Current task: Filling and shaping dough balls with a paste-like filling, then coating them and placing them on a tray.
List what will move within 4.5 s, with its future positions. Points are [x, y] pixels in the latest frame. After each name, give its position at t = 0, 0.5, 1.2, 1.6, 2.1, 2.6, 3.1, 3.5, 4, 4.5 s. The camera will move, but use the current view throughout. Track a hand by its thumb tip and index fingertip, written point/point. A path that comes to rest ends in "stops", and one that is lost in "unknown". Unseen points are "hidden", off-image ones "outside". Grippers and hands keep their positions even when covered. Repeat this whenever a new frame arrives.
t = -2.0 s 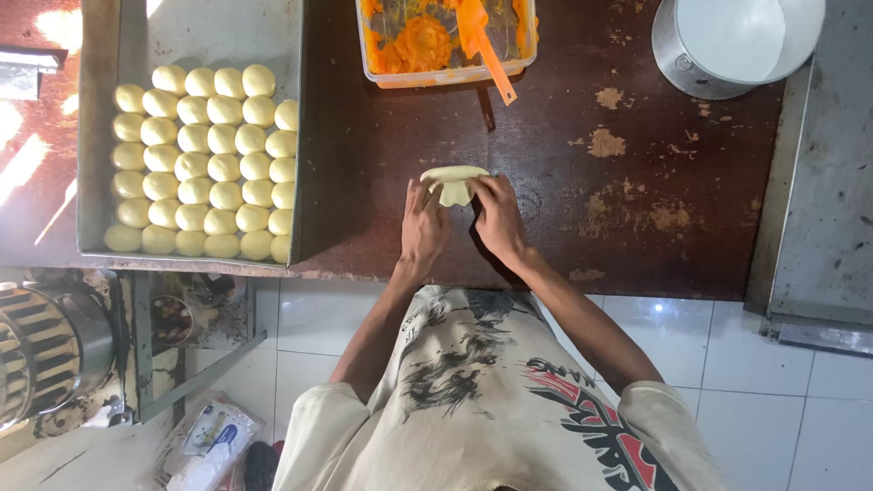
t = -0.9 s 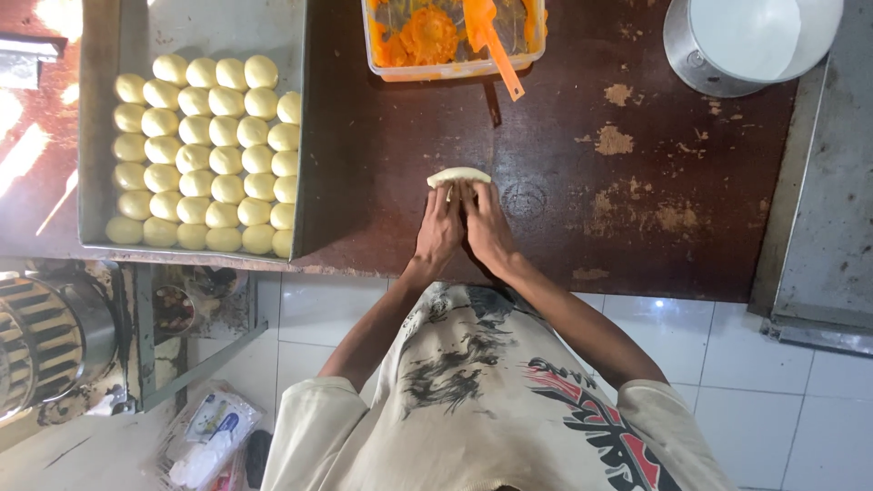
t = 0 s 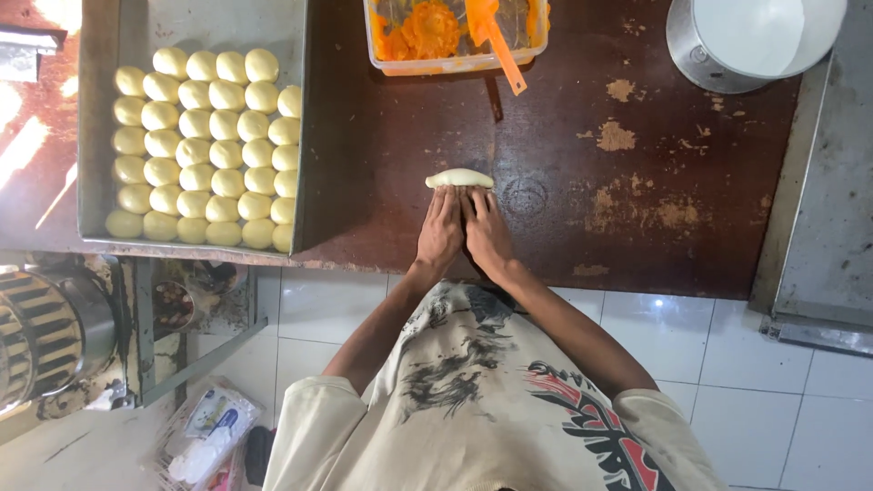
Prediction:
pale yellow dough piece: [460, 179] [458, 183] [462, 194] [481, 189] [478, 194] [476, 211] [482, 204] [482, 216] [486, 222] [484, 211]
left hand: [456, 217]/[456, 190] [453, 223]/[457, 197] [451, 201]/[456, 182] [467, 206]/[471, 182] [490, 188]/[488, 151] [484, 199]/[464, 162] [485, 211]/[475, 166] [474, 209]/[440, 177] [467, 220]/[456, 182] [458, 191]/[430, 156]
right hand: [472, 220]/[466, 191] [467, 221]/[468, 197] [472, 206]/[471, 183] [501, 204]/[493, 178] [461, 172]/[490, 136] [468, 201]/[502, 161] [475, 217]/[497, 166] [486, 210]/[523, 177] [500, 237]/[525, 194] [511, 194]/[549, 159]

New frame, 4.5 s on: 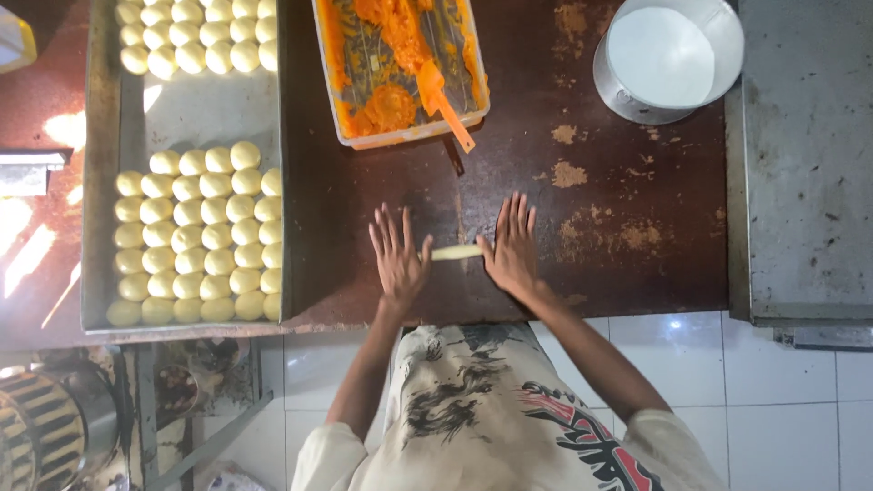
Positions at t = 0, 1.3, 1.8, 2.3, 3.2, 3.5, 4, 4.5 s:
pale yellow dough piece: [457, 252] [456, 268] [445, 264] [446, 260] [450, 239] stops
left hand: [429, 237]/[400, 210] [418, 272]/[408, 246] [433, 267]/[458, 284] [419, 238]/[429, 242] [447, 238]/[450, 227] stops
right hand: [480, 233]/[509, 197] [495, 277]/[500, 247] [490, 255]/[490, 248] [482, 263]/[478, 252] [459, 223]/[458, 216] [452, 249]/[458, 239] [455, 237]/[454, 224] [456, 243]/[450, 223]

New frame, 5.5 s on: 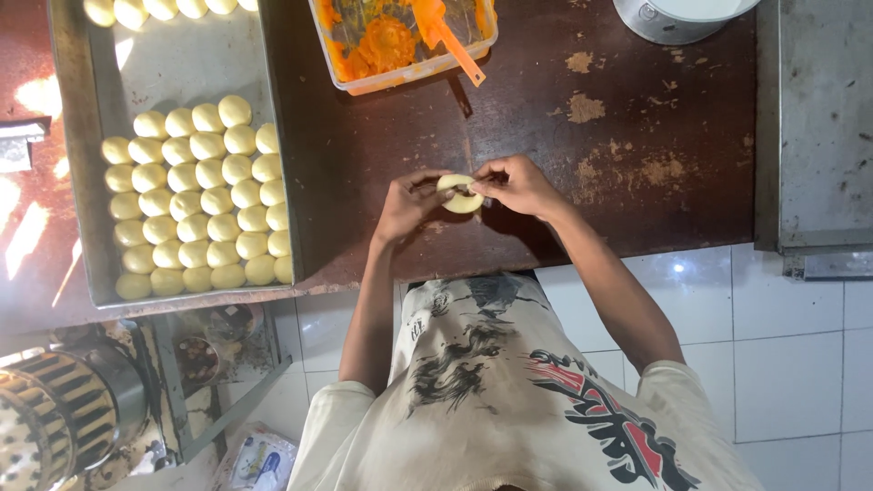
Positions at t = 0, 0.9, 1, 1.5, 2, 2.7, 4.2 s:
pale yellow dough piece: [460, 194] [641, 57] [687, 15] outside outside outside [814, 203]
left hand: [451, 194]/[452, 174] [451, 181]/[444, 159] [449, 185]/[445, 165] [439, 183]/[438, 163] [440, 182]/[438, 162] [439, 183]/[437, 163] [434, 179]/[432, 162]
right hand: [474, 191]/[473, 184] [671, 56]/[645, 50] [710, 15]/[693, 9] outside outside outside [862, 173]/[834, 187]

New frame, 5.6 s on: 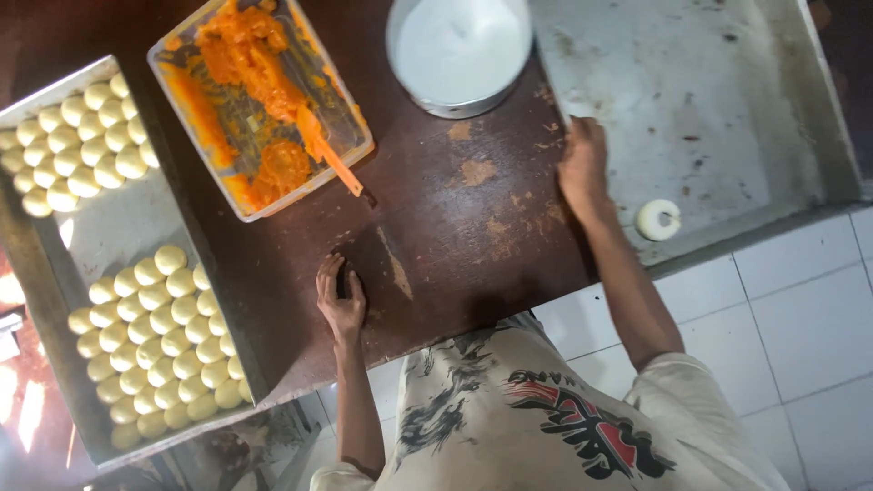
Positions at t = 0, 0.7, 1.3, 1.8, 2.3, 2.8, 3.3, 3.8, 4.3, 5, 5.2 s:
pale yellow dough piece: [170, 259] [170, 259] [170, 259] [170, 259] [170, 233] [163, 253] [240, 286] [408, 263] [404, 276] [377, 255] [378, 256]
large gray metal baking tray: [696, 93] [655, 100] [644, 49] stops
round metal pot of white coating: [458, 48] [416, 58] [421, 40] stops
left hand: [350, 273]/[344, 258] [355, 268]/[348, 254] [351, 273]/[344, 259] [363, 274]/[351, 257] [377, 303]/[370, 284] [386, 312]/[381, 285] [279, 311]/[283, 289] [369, 236]/[392, 269] [352, 233]/[371, 266] [397, 271]/[363, 244] [404, 270]/[368, 242]
right hand: [579, 122]/[568, 126] [530, 157]/[521, 124] [507, 155]/[514, 124] [281, 253]/[266, 242] [174, 233]/[177, 204] [169, 249]/[169, 236] [260, 279]/[249, 258] [406, 270]/[405, 238] [421, 263]/[411, 268] [419, 288]/[387, 274] [401, 226]/[387, 208]

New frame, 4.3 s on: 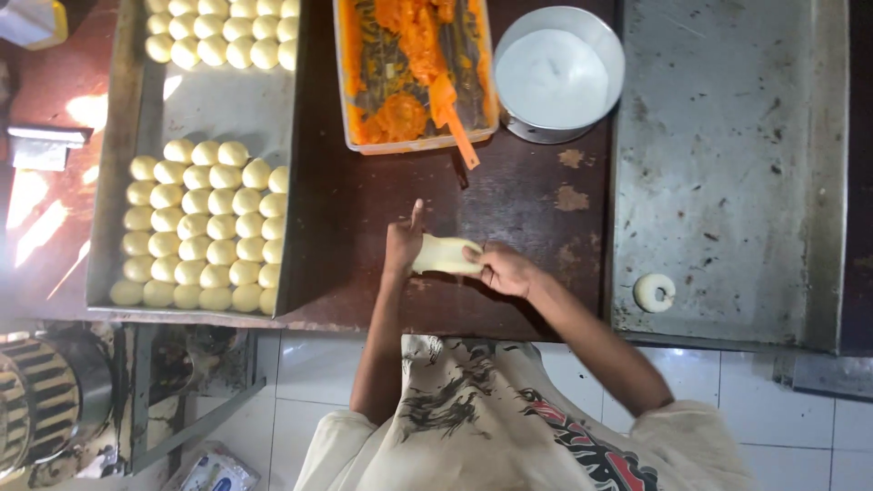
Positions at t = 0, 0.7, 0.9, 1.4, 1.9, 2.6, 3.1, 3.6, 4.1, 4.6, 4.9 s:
pale yellow dough piece: [446, 255] [431, 228] [433, 229] [434, 228] [436, 221] stops
orange plastic spatula: [453, 120] [453, 120] [453, 120] [448, 92] [436, 108] [456, 95] [452, 123] [468, 137] [477, 224] [498, 226] [523, 208]
left hand: [416, 200]/[416, 236] [441, 249]/[423, 213] [449, 250]/[428, 213] [464, 266]/[460, 231] [426, 249]/[402, 215] [410, 241]/[387, 215] stops
right hand: [465, 250]/[452, 252] [451, 271]/[428, 248] [468, 211]/[461, 191] [482, 123]/[484, 117] [469, 127]/[449, 106] [490, 111]/[482, 112] [491, 122]/[483, 127] [515, 151]/[504, 140] [526, 246]/[504, 229] [560, 252]/[524, 231] [575, 231]/[546, 217]

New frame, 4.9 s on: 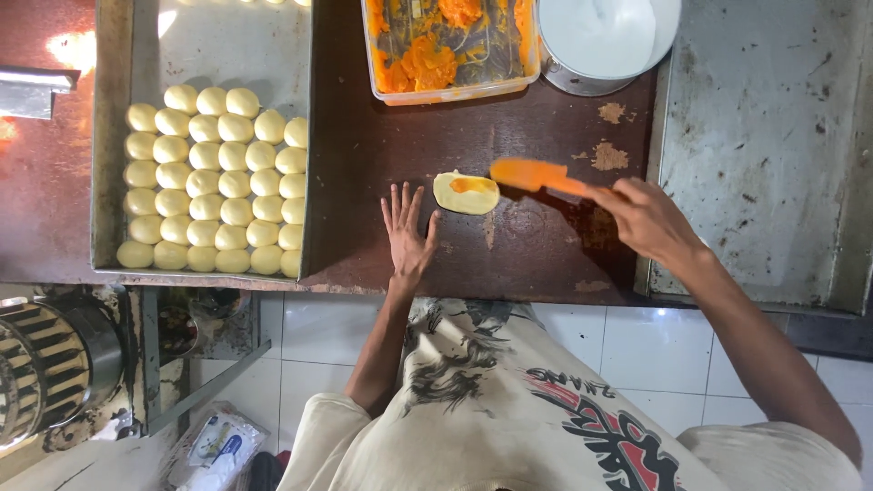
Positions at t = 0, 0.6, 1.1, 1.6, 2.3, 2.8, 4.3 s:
orange plastic spatula: [557, 180] [489, 71] [504, 62] stops
left hand: [437, 212]/[419, 186] [430, 198]/[436, 171] [461, 239]/[467, 215] [468, 244]/[473, 219] [443, 199]/[457, 176] [443, 181]/[460, 173] [456, 234]/[461, 208]
right hand: [617, 207]/[586, 191] [550, 99]/[516, 104] [474, 243]/[474, 214] [476, 248]/[480, 222] [499, 206]/[487, 182] [489, 199]/[485, 184] [472, 238]/[472, 206]

